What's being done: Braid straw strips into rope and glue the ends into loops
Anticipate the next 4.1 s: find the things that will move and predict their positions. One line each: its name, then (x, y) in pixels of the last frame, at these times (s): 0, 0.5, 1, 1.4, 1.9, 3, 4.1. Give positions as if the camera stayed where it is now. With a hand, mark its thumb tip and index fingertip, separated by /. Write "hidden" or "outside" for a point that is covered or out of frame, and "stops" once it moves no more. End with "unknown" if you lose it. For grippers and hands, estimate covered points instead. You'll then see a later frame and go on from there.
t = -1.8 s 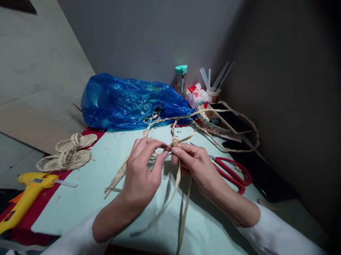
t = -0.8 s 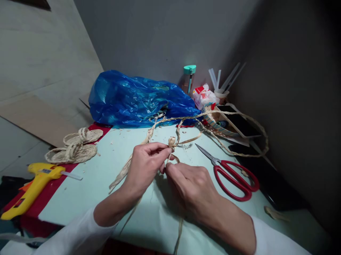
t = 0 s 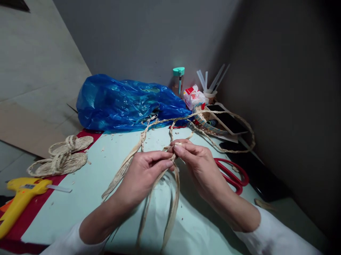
knotted straw strips, partly braided: (174, 157) (166, 152) (170, 153) (175, 152) (168, 156) (147, 148) (157, 152)
left hand: (175, 161)/(180, 158) (165, 152)/(165, 144) (166, 161)/(170, 164) (178, 175)/(185, 171) (174, 152)/(175, 156) (155, 142)/(151, 149) (162, 152)/(163, 149)
right hand: (174, 147)/(171, 156) (166, 155)/(165, 164) (172, 150)/(172, 161) (178, 146)/(177, 156) (169, 156)/(166, 161) (165, 156)/(163, 154) (155, 154)/(157, 157)

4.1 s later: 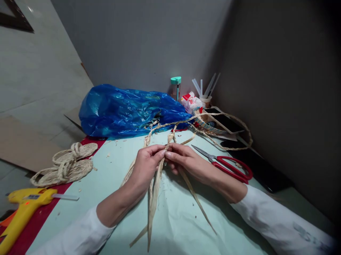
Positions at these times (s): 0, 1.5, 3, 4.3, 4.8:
knotted straw strips, partly braided: (165, 152) (168, 149) (167, 153) (144, 147) (135, 153)
left hand: (170, 152)/(170, 149) (173, 149)/(172, 155) (165, 150)/(165, 145) (153, 144)/(148, 151) (133, 137)/(134, 143)
right hand: (165, 153)/(166, 157) (170, 149)/(169, 150) (169, 149)/(175, 163) (142, 149)/(144, 140) (97, 140)/(92, 138)

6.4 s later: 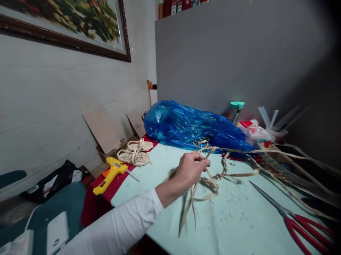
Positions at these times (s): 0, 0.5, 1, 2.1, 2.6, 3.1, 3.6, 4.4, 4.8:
knotted straw strips, partly braided: (201, 169) (201, 170) (210, 175) (221, 168) (222, 171) (231, 172) (225, 170) (216, 170) (232, 178)
left hand: (210, 163)/(209, 168) (211, 164)/(210, 170) (225, 170)/(222, 176) (224, 172)/(220, 168) (218, 169)/(219, 173) (227, 185)/(232, 188) (228, 174)/(224, 181) (223, 170)/(221, 176) (238, 183)/(232, 193)

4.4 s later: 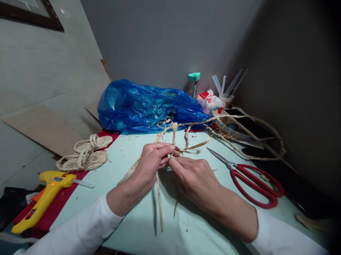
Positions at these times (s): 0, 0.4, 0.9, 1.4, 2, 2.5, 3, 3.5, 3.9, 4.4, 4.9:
knotted straw strips, partly braided: (172, 149) (186, 153) (179, 147) (178, 150) (187, 148) (182, 146) (176, 147) (172, 146) (190, 152) (178, 146) (182, 147)
left hand: (178, 147)/(178, 153) (192, 156)/(188, 168) (184, 150)/(183, 156) (176, 149)/(177, 151) (183, 167)/(187, 167) (184, 151)/(185, 160) (177, 148)/(175, 160) (177, 147)/(175, 154) (192, 158)/(186, 171) (180, 151)/(181, 156) (173, 146)/(175, 148)
right hand: (176, 167)/(172, 173) (187, 137)/(187, 150) (177, 151)/(176, 153) (180, 149)/(183, 160) (185, 146)/(185, 152) (181, 146)/(183, 154) (181, 152)/(179, 148) (177, 164)/(173, 169) (190, 136)/(191, 150) (176, 151)/(175, 157) (182, 147)/(183, 157)

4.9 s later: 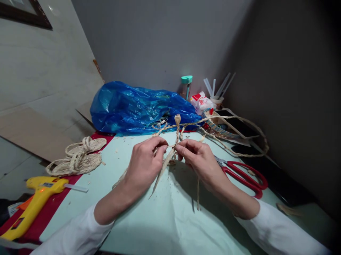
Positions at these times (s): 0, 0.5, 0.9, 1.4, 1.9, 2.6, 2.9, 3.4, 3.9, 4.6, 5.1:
knotted straw strips, partly braided: (175, 147) (179, 144) (175, 145) (167, 146) (169, 146) (183, 150) (172, 147) (174, 149) (181, 146) (171, 147) (166, 148)
left hand: (167, 146)/(169, 148) (176, 162)/(178, 167) (177, 148)/(178, 153) (169, 148)/(170, 157) (174, 148)/(172, 154) (181, 155)/(183, 164) (173, 149)/(176, 152) (168, 149)/(171, 148) (180, 161)/(185, 160) (172, 148)/(172, 157) (171, 147)/(171, 152)
right hand: (176, 147)/(177, 156) (178, 145)/(175, 150) (174, 147)/(175, 158) (174, 156)/(173, 157) (172, 153)/(172, 154) (187, 133)/(186, 144) (170, 152)/(169, 154) (175, 147)/(177, 159) (179, 143)/(178, 149) (176, 151)/(175, 147) (170, 164)/(169, 170)

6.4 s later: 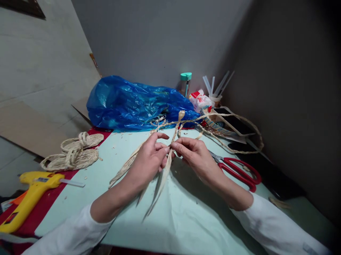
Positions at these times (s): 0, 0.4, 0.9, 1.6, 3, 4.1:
left hand: (170, 147)/(170, 140) (177, 158)/(180, 160) (178, 144)/(177, 147) (170, 149)/(173, 151) (169, 144)/(168, 145) (175, 144)/(175, 147)
right hand: (172, 143)/(175, 154) (176, 141)/(178, 151) (172, 143)/(173, 152) (170, 161)/(163, 165) (166, 148)/(167, 160) (171, 145)/(171, 152)

